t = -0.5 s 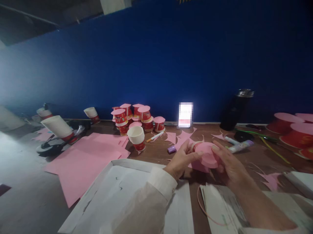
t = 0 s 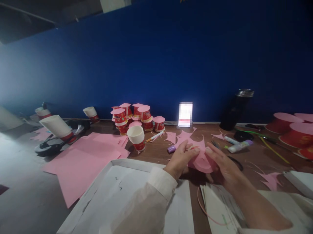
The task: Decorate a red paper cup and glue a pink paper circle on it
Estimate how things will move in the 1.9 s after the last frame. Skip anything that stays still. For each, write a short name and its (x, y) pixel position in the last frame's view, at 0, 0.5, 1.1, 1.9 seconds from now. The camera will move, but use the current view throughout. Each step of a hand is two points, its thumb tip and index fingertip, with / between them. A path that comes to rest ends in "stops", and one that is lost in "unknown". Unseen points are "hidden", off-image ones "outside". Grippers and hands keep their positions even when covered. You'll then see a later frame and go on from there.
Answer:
red paper cup with pink circle top: (202, 160) (203, 163) (196, 156) (197, 150)
left hand: (200, 148)/(189, 138) (203, 151)/(190, 141) (193, 141)/(191, 145) (194, 143)/(187, 139)

